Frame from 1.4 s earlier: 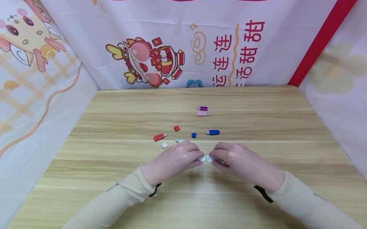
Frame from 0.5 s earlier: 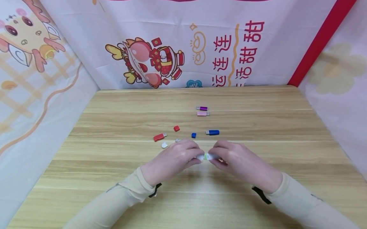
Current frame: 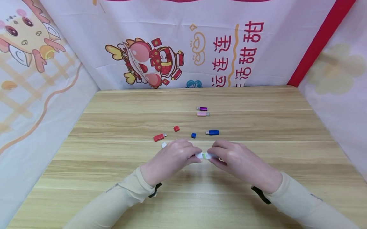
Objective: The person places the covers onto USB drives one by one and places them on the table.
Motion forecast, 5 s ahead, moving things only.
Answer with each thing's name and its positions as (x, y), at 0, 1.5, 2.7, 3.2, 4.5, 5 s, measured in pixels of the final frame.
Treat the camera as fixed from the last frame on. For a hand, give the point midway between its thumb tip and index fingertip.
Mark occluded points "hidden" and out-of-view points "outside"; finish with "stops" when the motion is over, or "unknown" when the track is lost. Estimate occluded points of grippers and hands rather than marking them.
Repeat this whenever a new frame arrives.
white USB drive: (209, 156) (210, 156) (222, 114) (221, 106) (224, 109) (225, 109)
white USB cap: (199, 155) (203, 156) (217, 114) (217, 106) (219, 108) (219, 109)
left hand: (199, 158) (202, 158) (215, 115) (215, 108) (207, 110) (191, 131)
right hand: (206, 158) (206, 159) (218, 116) (219, 108) (222, 111) (214, 124)

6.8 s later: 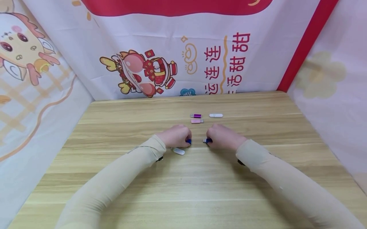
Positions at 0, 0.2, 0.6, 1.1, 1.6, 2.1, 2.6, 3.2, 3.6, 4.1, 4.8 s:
blue USB drive: (208, 141) (209, 140) (209, 139) (212, 140) (213, 147) (213, 148) (212, 148) (212, 151) stops
blue USB cap: (189, 141) (188, 140) (190, 138) (196, 136) (201, 145) (201, 147) (202, 149) stops
left hand: (187, 144) (186, 143) (189, 141) (194, 135) (199, 143) (199, 144) (203, 149) (204, 153) stops
right hand: (206, 143) (207, 143) (206, 142) (205, 143) (207, 150) (206, 151) (205, 151) stops

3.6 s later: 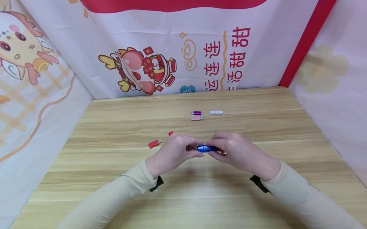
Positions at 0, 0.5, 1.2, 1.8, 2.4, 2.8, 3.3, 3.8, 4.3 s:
blue USB drive: (210, 149) (209, 149) (209, 149) (216, 143) (222, 123) (223, 116) stops
blue USB cap: (201, 149) (200, 149) (201, 149) (209, 143) (217, 123) (218, 116) stops
left hand: (202, 150) (202, 150) (203, 151) (209, 146) (215, 125) (214, 118) stops
right hand: (205, 151) (204, 151) (204, 151) (211, 146) (218, 126) (219, 118) stops

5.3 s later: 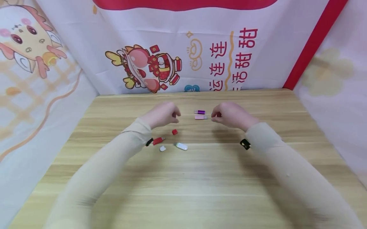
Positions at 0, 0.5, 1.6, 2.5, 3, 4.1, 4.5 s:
red USB drive: (158, 141) (158, 141) (158, 139) (156, 138) (165, 139) (185, 154) (187, 156)
red USB cap: (174, 132) (174, 132) (173, 131) (178, 128) (188, 133) (199, 154) (200, 155)
left hand: (177, 120) (153, 138) (156, 141) (154, 141) (163, 142) (183, 159) (185, 160)
right hand: (209, 120) (192, 131) (169, 133) (173, 132) (183, 136) (194, 157) (194, 158)

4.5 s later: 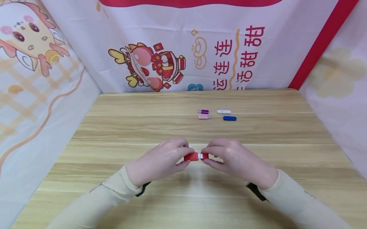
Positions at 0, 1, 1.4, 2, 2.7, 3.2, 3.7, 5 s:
red USB drive: (192, 157) (195, 157) (195, 156) (198, 154) (198, 152) (193, 146) (185, 119) (183, 111)
red USB cap: (205, 156) (206, 157) (206, 156) (206, 154) (205, 152) (200, 145) (192, 118) (186, 110)
left hand: (190, 162) (194, 162) (193, 160) (196, 155) (195, 155) (191, 148) (184, 122) (181, 113)
right hand: (199, 160) (200, 160) (199, 159) (200, 157) (199, 156) (194, 148) (185, 122) (185, 113)

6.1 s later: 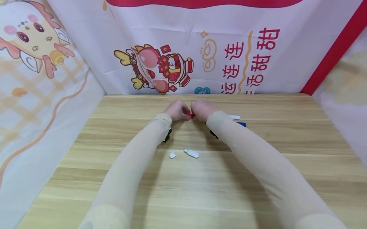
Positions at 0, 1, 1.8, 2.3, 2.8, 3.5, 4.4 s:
white USB drive with green band: (192, 153) (192, 153) (189, 152) (189, 153) (195, 154) (213, 163) (223, 177)
rounded white USB cap: (172, 155) (172, 155) (173, 154) (174, 154) (179, 155) (195, 164) (208, 175)
left hand: (188, 116) (172, 142) (171, 156) (173, 155) (179, 157) (196, 167) (208, 178)
right hand: (191, 116) (188, 142) (188, 156) (189, 156) (193, 157) (210, 166) (221, 180)

